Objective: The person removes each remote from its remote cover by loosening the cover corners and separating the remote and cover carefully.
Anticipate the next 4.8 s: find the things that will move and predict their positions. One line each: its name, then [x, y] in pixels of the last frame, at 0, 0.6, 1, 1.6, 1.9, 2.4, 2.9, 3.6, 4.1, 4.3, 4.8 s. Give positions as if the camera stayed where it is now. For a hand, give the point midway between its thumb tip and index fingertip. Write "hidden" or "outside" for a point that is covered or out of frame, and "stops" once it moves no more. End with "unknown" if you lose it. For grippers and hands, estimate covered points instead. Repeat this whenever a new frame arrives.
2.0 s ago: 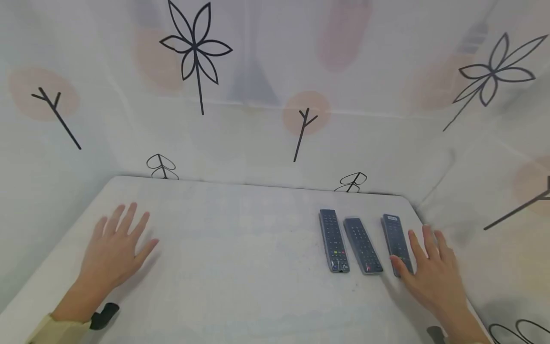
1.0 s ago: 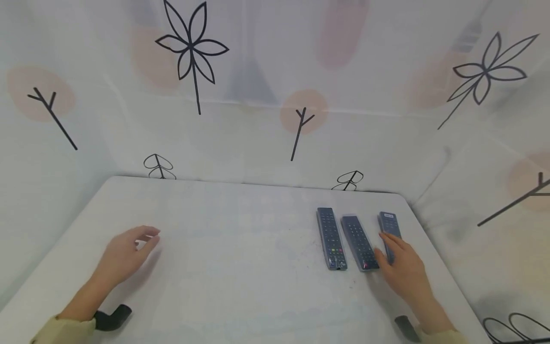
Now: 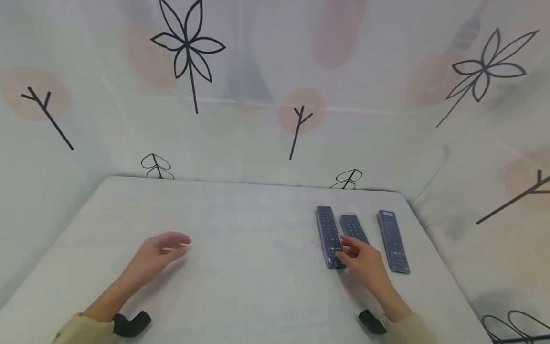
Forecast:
black remote control: [330, 237] [328, 236] [326, 235] [320, 239] [312, 241] [295, 249] [279, 261] [274, 270] [272, 269] [271, 268] [270, 263]
translucent silicone remote cover: [330, 237] [328, 236] [326, 235] [320, 239] [312, 241] [295, 249] [279, 261] [274, 270] [272, 269] [271, 268] [270, 263]
left hand: [195, 245] [212, 250] [222, 251] [232, 251] [234, 250] [240, 243] [248, 244] [252, 251] stops
right hand: [348, 247] [344, 244] [344, 244] [341, 243] [334, 245] [320, 255] [307, 265] [301, 271] [300, 272] [298, 273] [292, 275]

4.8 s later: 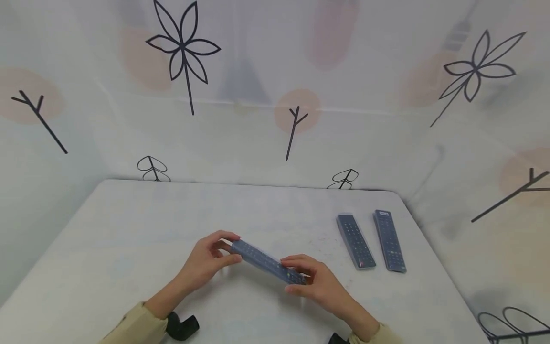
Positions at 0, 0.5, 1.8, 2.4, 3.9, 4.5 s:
black remote control: [267, 264] [260, 257] [261, 250] [261, 251] [267, 253] [268, 253]
left hand: [248, 249] [247, 242] [258, 233] [267, 234] [278, 239] [278, 235]
right hand: [290, 276] [285, 272] [274, 270] [272, 257] [287, 235] [282, 237]

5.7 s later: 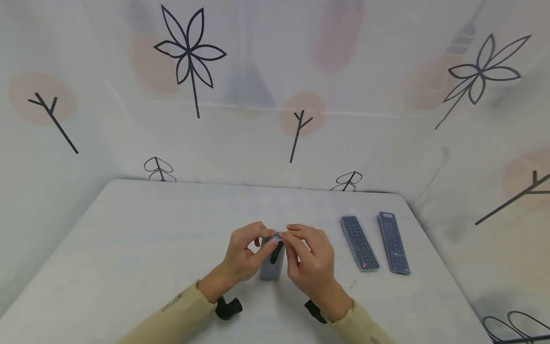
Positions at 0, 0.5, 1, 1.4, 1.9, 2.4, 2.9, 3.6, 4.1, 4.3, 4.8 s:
left hand: [284, 240] [283, 238] [281, 242] [283, 241] [283, 239] [283, 238] [284, 241] [277, 232] [272, 229] [270, 229] [270, 224]
right hand: [291, 237] [295, 235] [298, 229] [296, 228] [295, 227] [291, 227] [291, 226] [286, 235] stops

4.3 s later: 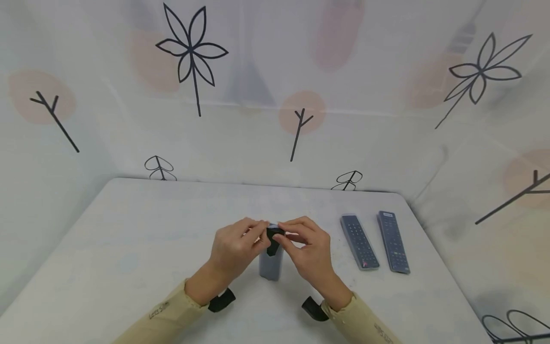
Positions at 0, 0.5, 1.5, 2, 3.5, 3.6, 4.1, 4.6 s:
left hand: [271, 227] [271, 223] [275, 227] [278, 230] [266, 243] [265, 243] [264, 249] [266, 248]
right hand: [284, 234] [286, 233] [287, 235] [291, 235] [295, 240] [296, 241] [298, 249] [293, 247]

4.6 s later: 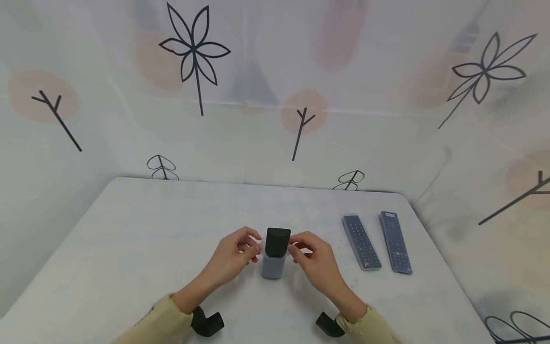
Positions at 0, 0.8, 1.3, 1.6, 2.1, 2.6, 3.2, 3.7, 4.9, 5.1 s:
left hand: [268, 247] [267, 247] [268, 249] [268, 251] [268, 258] [270, 262] [270, 264] [270, 265] [274, 274] [275, 275]
right hand: [294, 246] [295, 248] [295, 254] [294, 254] [293, 259] [292, 266] [294, 269] [293, 270] [293, 265] [294, 263]

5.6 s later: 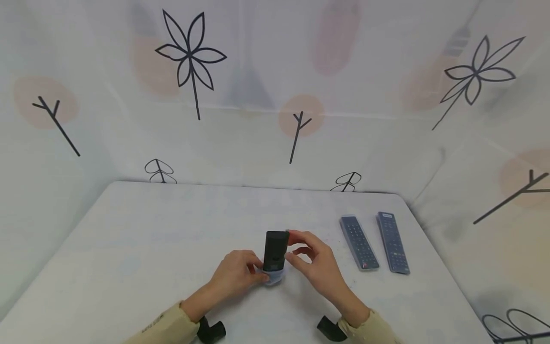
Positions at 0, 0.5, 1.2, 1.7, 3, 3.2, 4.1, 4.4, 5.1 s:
black remote control: [275, 255] [276, 258] [278, 254] [277, 254] [283, 237] [283, 237] [280, 245] [281, 248] [286, 245]
translucent silicone remote cover: [274, 277] [273, 278] [273, 275] [266, 273] [252, 239] [251, 236] [253, 243] [253, 237] [249, 236]
left hand: [274, 277] [274, 278] [270, 269] [270, 257] [255, 236] [253, 233] [259, 241] [260, 244] [252, 238]
right hand: [293, 245] [288, 244] [296, 236] [296, 239] [311, 228] [314, 230] [307, 243] [304, 248] [313, 246]

